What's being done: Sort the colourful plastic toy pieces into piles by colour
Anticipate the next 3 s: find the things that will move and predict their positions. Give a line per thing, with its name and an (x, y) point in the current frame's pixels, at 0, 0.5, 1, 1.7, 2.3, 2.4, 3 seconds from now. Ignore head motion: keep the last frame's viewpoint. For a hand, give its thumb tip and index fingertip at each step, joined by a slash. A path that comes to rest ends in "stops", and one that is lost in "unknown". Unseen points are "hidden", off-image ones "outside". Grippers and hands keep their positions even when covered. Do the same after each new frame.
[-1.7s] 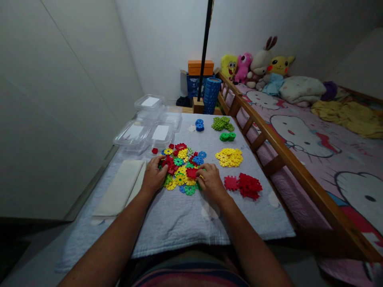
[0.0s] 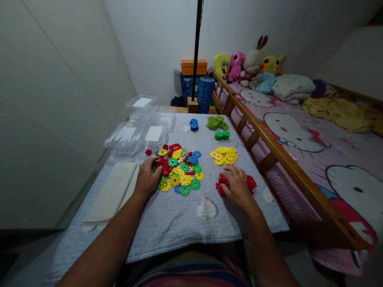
blue flower disc: (193, 160) (191, 159) (190, 163) (192, 143) (194, 128) stops
left hand: (161, 166)/(161, 159) (170, 173)/(166, 159) (177, 183)/(170, 159) (169, 166)/(164, 158) stops
right hand: (223, 183)/(218, 176) (191, 166)/(191, 157) (190, 166)/(189, 161) (189, 163)/(186, 164) (197, 131)/(199, 130) (197, 129)/(199, 128) (195, 127)/(197, 126)

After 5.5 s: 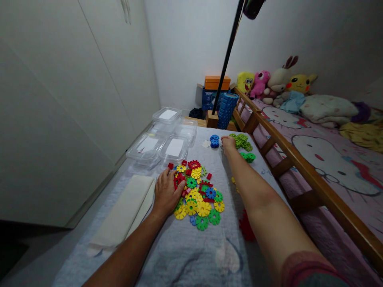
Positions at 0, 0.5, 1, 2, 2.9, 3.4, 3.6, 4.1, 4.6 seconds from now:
red gear piece: (194, 164) (194, 164) (214, 178) (274, 220) hidden hidden hidden hidden hidden
bunch of red toothed pieces: (279, 232) (279, 232) (279, 232) (279, 232) (271, 232) (274, 230) (283, 233) (275, 228) (266, 229)
left hand: (182, 181)/(178, 172) (177, 180)/(171, 168) (173, 180)/(165, 165) (169, 186)/(172, 187) (171, 185)/(174, 184) (171, 179)/(175, 181) stops

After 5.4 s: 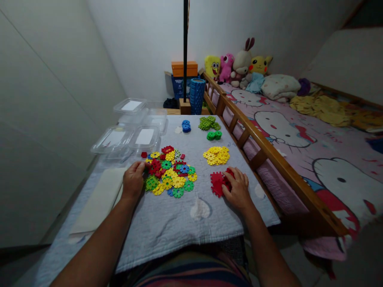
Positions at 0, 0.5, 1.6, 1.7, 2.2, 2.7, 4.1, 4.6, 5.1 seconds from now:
blue flower disc: (184, 169) (184, 169) (184, 169) (184, 169) (184, 169) (184, 169) (187, 127) stops
small red square piece: (183, 156) (183, 156) (190, 156) (202, 160) hidden hidden hidden hidden hidden
right hand: (224, 185)/(222, 173) (220, 183)/(221, 171) (191, 158)/(189, 158) (200, 160)/(199, 159) (225, 172)/(220, 174) (212, 166)/(206, 165) (189, 129)/(191, 128) (188, 122)/(188, 122) (184, 129)/(190, 125)

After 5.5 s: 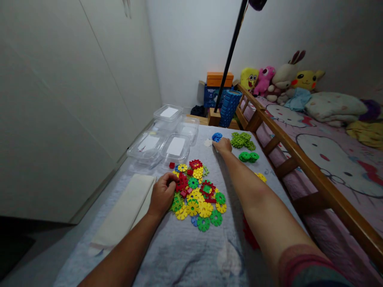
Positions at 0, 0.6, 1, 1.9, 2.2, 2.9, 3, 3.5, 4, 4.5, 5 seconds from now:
red gear piece: (196, 164) (196, 164) (195, 165) (240, 178) (277, 217) (276, 228) (276, 227) hidden hidden hidden hidden
red square frame piece: (208, 189) (208, 189) (208, 189) (208, 189) (208, 189) (208, 189) (208, 189) (208, 189) (207, 188) (214, 188) (290, 215)
left hand: (174, 183)/(178, 181) (175, 182)/(178, 181) (169, 176)/(175, 180) (173, 182)/(176, 180) (174, 182)/(175, 179) (174, 183)/(175, 180) (174, 183)/(175, 180) (170, 179)/(175, 181) (171, 183)/(176, 179) (174, 182)/(176, 178) (174, 182)/(175, 178)
right hand: (214, 142)/(219, 143) (215, 146)/(221, 140) (199, 165)/(197, 162) (246, 172)/(243, 174) (282, 210)/(274, 208) (281, 222)/(274, 218) (283, 222)/(275, 217) (231, 204)/(225, 200) (210, 197)/(209, 185) (216, 197)/(214, 186) (293, 223)/(290, 214)

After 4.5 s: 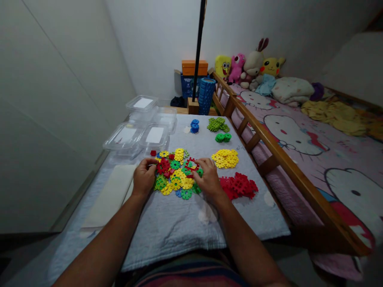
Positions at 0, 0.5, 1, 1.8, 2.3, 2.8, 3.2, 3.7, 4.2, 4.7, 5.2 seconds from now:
red square frame piece: (192, 165) (251, 174) (251, 180) hidden hidden hidden hidden hidden hidden hidden hidden
green flower disc: (200, 171) (200, 171) (200, 171) (200, 172) (201, 171) (200, 153) (219, 134) (221, 136) hidden hidden hidden
green flower disc: hidden (187, 165) (187, 165) (187, 165) (187, 165) (187, 165) (187, 165) (187, 165) (187, 165) (183, 165) (179, 164)
left hand: (156, 166)/(158, 163) (157, 166)/(157, 163) (157, 166)/(156, 163) (154, 164)/(151, 159) (153, 165)/(152, 157) (157, 165)/(155, 157) (158, 165)/(156, 157) (158, 165)/(156, 158) (156, 164)/(155, 158) (161, 167)/(158, 158) (177, 198)/(168, 162)
right hand: (194, 172)/(192, 163) (253, 179)/(252, 174) (251, 182)/(250, 178) (201, 176)/(197, 171) (202, 175)/(197, 166) (200, 157)/(196, 150) (218, 137)/(216, 133) (222, 138)/(220, 131) (186, 159)/(181, 156) (176, 167)/(173, 161) (180, 165)/(178, 160)

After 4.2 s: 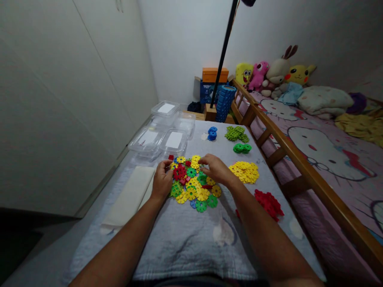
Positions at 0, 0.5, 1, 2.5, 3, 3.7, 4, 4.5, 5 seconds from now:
green flower disc: (202, 176) (198, 174) (194, 172) (247, 147) (239, 147) hidden hidden hidden hidden
yellow flower disc: (216, 191) (216, 191) (216, 191) (216, 191) (216, 191) (207, 181) (211, 177) (233, 170) (248, 167)
left hand: (173, 170)/(173, 163) (178, 173)/(176, 164) (190, 208)/(185, 168) (191, 185)/(186, 165) (196, 209)/(190, 171) (199, 194)/(191, 168) (195, 187)/(185, 162) (194, 187)/(184, 163) (191, 185)/(183, 163)
right hand: (203, 168)/(198, 163) (192, 175)/(189, 168) (196, 172)/(194, 168) (248, 146)/(252, 145) (236, 152)/(237, 150) (209, 186)/(205, 177) (212, 182)/(207, 170) (236, 170)/(234, 172) (251, 167)/(250, 165)

